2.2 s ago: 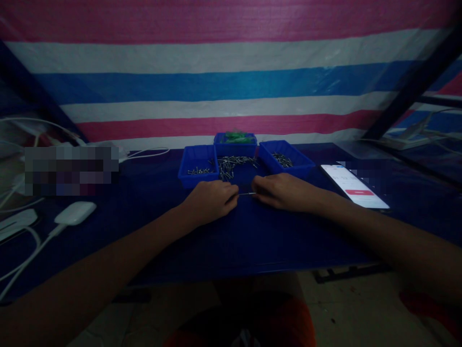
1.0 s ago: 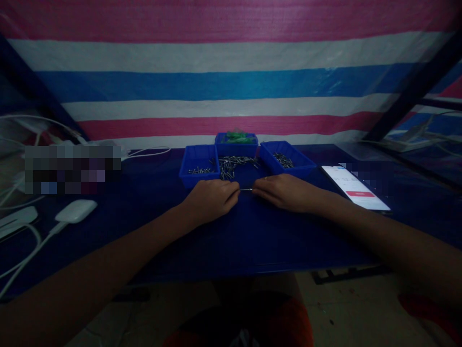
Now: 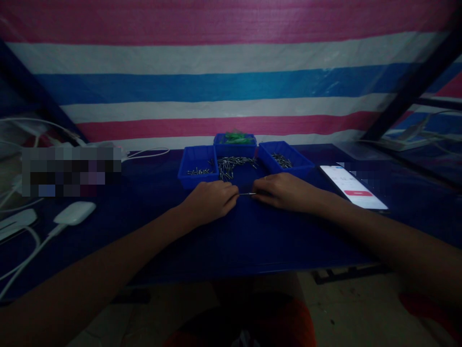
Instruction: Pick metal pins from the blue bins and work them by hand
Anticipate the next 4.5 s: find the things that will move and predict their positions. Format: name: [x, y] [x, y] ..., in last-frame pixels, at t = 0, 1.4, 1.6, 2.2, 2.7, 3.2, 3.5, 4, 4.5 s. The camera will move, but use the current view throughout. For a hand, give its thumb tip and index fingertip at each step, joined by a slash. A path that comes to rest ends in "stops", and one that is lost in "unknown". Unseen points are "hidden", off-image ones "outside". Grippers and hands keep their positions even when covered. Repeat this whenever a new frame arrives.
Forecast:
thin metal pin: [246, 194] [243, 192] [252, 174] hidden hidden hidden hidden hidden hidden
left hand: [237, 197]/[233, 198] [233, 194]/[231, 193] [233, 193]/[229, 188] [231, 195]/[225, 189] [232, 194]/[227, 184] [233, 193]/[230, 184] [237, 202]/[240, 191] [245, 217]/[248, 212] [240, 203]/[236, 202]
right hand: [256, 198]/[258, 199] [256, 205]/[251, 202] [261, 186]/[258, 183] [267, 172]/[267, 164] [257, 195]/[253, 192] [258, 199]/[254, 196] [258, 198]/[253, 195] [257, 198]/[249, 197] [255, 198]/[254, 200]

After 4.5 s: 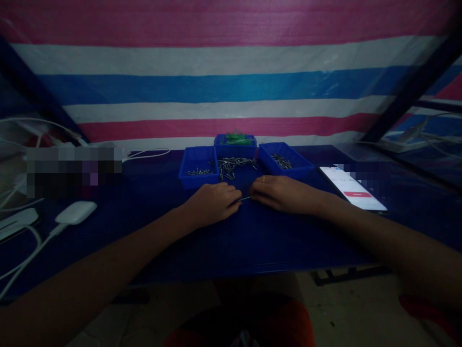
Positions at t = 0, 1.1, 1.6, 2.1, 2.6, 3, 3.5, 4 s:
left hand: [240, 203]/[236, 203] [242, 197]/[241, 192] [245, 201]/[247, 197] [238, 199]/[237, 196] [239, 200]/[236, 198] [236, 195]/[234, 196] [235, 196]/[235, 196] [240, 193]/[233, 195]

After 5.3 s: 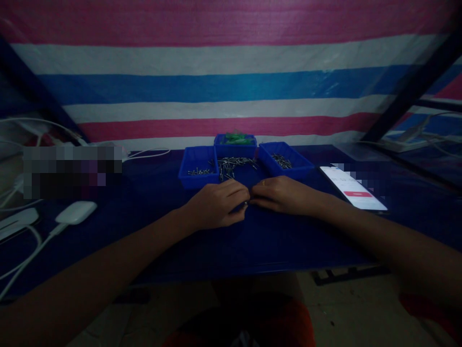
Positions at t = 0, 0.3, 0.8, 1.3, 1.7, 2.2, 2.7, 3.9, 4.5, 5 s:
thin metal pin: [247, 201] [245, 196] [245, 195] [246, 191] [246, 189] [246, 188] [244, 191] hidden hidden hidden
left hand: [244, 206]/[247, 202] [240, 200]/[237, 198] [243, 200]/[237, 197] [236, 195]/[234, 195] [237, 193]/[235, 193] [237, 190]/[233, 192] [235, 193]/[235, 192] [232, 195]/[227, 184] [236, 193]/[230, 179] [237, 192]/[230, 178]
right hand: [254, 205]/[256, 204] [253, 204]/[252, 199] [254, 198]/[255, 199] [257, 195]/[257, 195] [256, 192]/[258, 193] [256, 191]/[260, 195] [256, 200]/[254, 194] [270, 168]/[272, 163] [255, 196]/[251, 193] [255, 197]/[252, 194]

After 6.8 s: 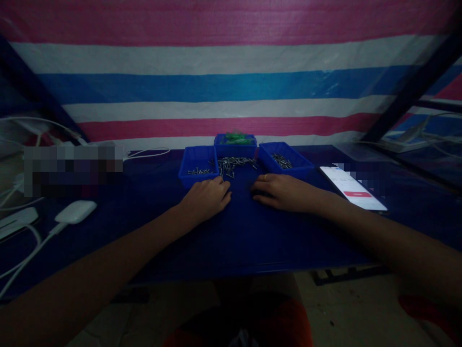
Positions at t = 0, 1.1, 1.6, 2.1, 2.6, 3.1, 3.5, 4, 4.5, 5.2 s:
left hand: [231, 193]/[225, 192] [230, 193]/[220, 191] [234, 197]/[231, 195] [242, 208]/[239, 205] [240, 202]/[236, 199] [245, 200]/[242, 197] [249, 204]/[245, 200] [241, 200]/[237, 201] [239, 199]/[236, 198] [250, 210]/[250, 204]
right hand: [257, 199]/[252, 196] [257, 199]/[251, 195] [257, 199]/[252, 195] [254, 205]/[250, 202] [255, 200]/[253, 201] [253, 201]/[254, 202] [252, 205]/[253, 206] [253, 199]/[253, 199] [253, 200]/[253, 199] [252, 210]/[255, 207]

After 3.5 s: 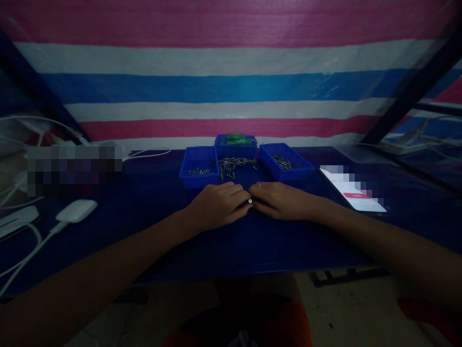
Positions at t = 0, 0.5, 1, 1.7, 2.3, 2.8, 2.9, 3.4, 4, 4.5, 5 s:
thin metal pin: [250, 200] [247, 197] [245, 197] [253, 204] [249, 194] [246, 196] [247, 195] [249, 196] [253, 201] [247, 192] [246, 199]
left hand: [249, 205]/[245, 201] [241, 201]/[238, 201] [240, 200]/[236, 199] [250, 210]/[250, 205] [242, 199]/[239, 198] [240, 201]/[237, 201] [241, 200]/[238, 199] [249, 200]/[244, 196] [250, 207]/[251, 200] [240, 196]/[239, 194] [240, 203]/[238, 203]
right hand: [252, 206]/[254, 207] [254, 200]/[253, 200] [254, 201]/[253, 200] [252, 210]/[255, 208] [255, 199]/[257, 197] [254, 200]/[251, 197] [254, 200]/[252, 197] [251, 204]/[255, 206] [251, 206]/[253, 209] [255, 196]/[254, 195] [253, 202]/[252, 201]

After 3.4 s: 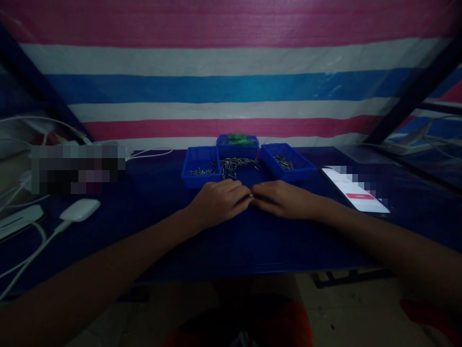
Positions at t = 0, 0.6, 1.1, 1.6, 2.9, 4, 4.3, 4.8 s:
left hand: [251, 200]/[246, 196] [252, 207]/[253, 200] [242, 196]/[241, 194] [242, 203]/[240, 203] [245, 200]/[243, 198] [247, 201]/[243, 199] [243, 196]/[241, 195] [245, 200]/[241, 201]
right hand: [253, 204]/[257, 206] [253, 206]/[255, 209] [257, 196]/[256, 196] [255, 202]/[254, 201] [252, 202]/[253, 202] [254, 203]/[256, 204] [254, 199]/[253, 198] [255, 202]/[249, 199]

